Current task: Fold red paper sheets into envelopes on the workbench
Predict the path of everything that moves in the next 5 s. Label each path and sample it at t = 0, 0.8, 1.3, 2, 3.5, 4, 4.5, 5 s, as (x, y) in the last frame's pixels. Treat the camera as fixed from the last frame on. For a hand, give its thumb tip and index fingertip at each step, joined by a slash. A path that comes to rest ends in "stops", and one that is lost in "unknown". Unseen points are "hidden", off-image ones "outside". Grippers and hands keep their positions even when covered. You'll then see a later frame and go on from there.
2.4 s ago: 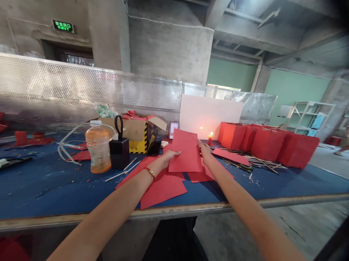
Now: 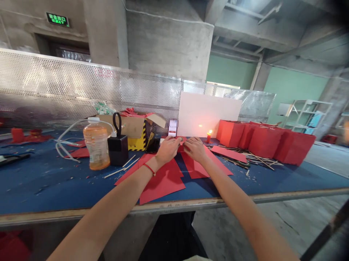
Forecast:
stack of folded red paper: (181, 144) hidden hidden (168, 146) stops
red paper sheet: (197, 165) (192, 156) (181, 142) (181, 161) (183, 150) (186, 147) (181, 153) (179, 151)
left hand: (177, 144)/(182, 142) (181, 138)/(179, 129) unknown
right hand: (184, 146)/(183, 147) (196, 137)/(192, 132) (189, 138)/(188, 139) (190, 148)/(189, 151) (189, 137)/(191, 143) (193, 136)/(189, 141) (186, 140)/(183, 141) (186, 140)/(184, 144)

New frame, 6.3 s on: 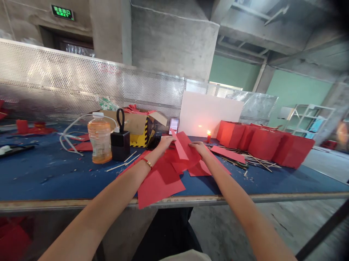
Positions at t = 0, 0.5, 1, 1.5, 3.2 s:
red paper sheet: (182, 152) (181, 155) (181, 162) (182, 164) (172, 161)
red paper sheet: (201, 168) (201, 168) (201, 168) (201, 168) (201, 160)
left hand: (176, 139)/(176, 141) (159, 146)/(155, 146) (171, 153)/(171, 155) (172, 151)/(173, 153) (176, 156)/(175, 151)
right hand: (189, 144)/(189, 144) (201, 151)/(203, 151) (198, 151)/(202, 154) (199, 159)/(202, 158) (200, 156)/(205, 156)

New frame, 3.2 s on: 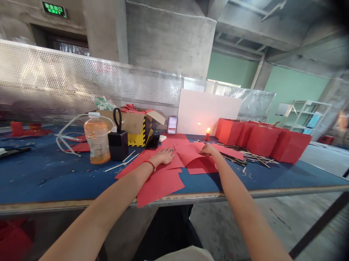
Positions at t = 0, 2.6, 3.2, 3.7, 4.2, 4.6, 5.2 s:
red paper sheet: (198, 158) hidden (199, 130) (182, 135) (169, 136) (171, 138) (179, 137)
left hand: (174, 154)/(174, 150) (180, 157)/(180, 155) (183, 160)/(186, 147) (172, 142)/(172, 141) (164, 131)/(174, 135) (170, 134)/(171, 134) (178, 141)/(176, 139)

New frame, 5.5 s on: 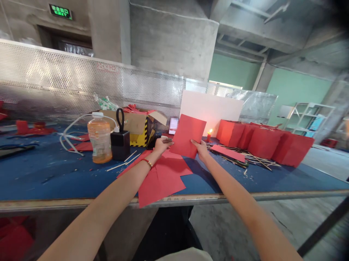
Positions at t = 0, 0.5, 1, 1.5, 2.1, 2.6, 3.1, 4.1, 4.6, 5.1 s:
stack of folded red paper: (170, 144) (170, 144) (175, 144) (183, 141) (178, 132) (177, 138) (175, 139) (179, 144) (178, 141) (183, 141)
red paper sheet: (188, 136) (188, 137) (193, 136) (197, 134) (184, 126) (179, 136) (176, 137) (180, 143) (178, 140) (183, 140)
left hand: (176, 143)/(172, 141) (175, 146)/(171, 143) (174, 144)/(170, 142) (176, 140)/(175, 140) (187, 142)/(183, 134) (175, 135)/(170, 129) (173, 134)/(170, 133) (176, 132)/(176, 131) (175, 130)/(176, 128) (178, 131)/(180, 129)
right hand: (191, 140)/(192, 138) (191, 140)/(192, 138) (198, 138)/(200, 138) (202, 135)/(202, 138) (178, 149)/(178, 138) (188, 141)/(188, 143) (174, 154)/(172, 148) (186, 139)/(187, 134) (185, 132)/(187, 130) (190, 131)/(191, 131)

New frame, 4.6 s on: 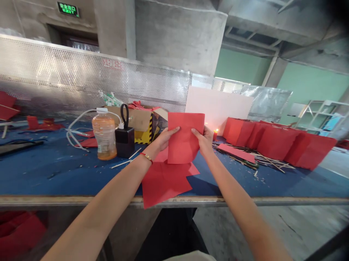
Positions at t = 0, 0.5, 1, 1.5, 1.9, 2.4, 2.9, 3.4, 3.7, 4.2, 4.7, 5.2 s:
left hand: (181, 127)/(182, 125) (185, 128)/(186, 126) (185, 129)/(186, 126) (186, 130)/(187, 127) (187, 128)/(186, 126) (188, 129)/(186, 129) (174, 128)/(171, 129) (177, 130)/(174, 129) (175, 130)/(172, 131) (180, 129)/(179, 131) (183, 135)/(180, 132) (188, 136)/(186, 132)
right hand: (192, 129)/(193, 127) (197, 129)/(198, 128) (197, 129)/(198, 129) (197, 129)/(198, 129) (204, 115)/(207, 123) (207, 112)/(209, 119) (206, 130)/(205, 137) (196, 135)/(198, 142) (196, 135)/(200, 143) (200, 133)/(202, 141) (201, 134)/(199, 138) (206, 132)/(208, 140)

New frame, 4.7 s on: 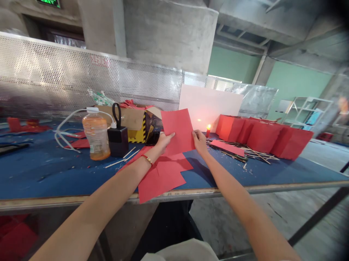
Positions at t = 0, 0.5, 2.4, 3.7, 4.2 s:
stack of folded red paper: (178, 132) (182, 134) (188, 147) (178, 133) (173, 129)
red paper sheet: (178, 132) (182, 134) (188, 147) (178, 133) (173, 129)
left hand: (177, 132)/(174, 130) (181, 133)/(179, 130) (186, 146)/(183, 143) unknown
right hand: (193, 132)/(192, 135) (198, 129)/(200, 137) (203, 132)/(203, 134) (190, 133)/(191, 140) (192, 131)/(195, 140)

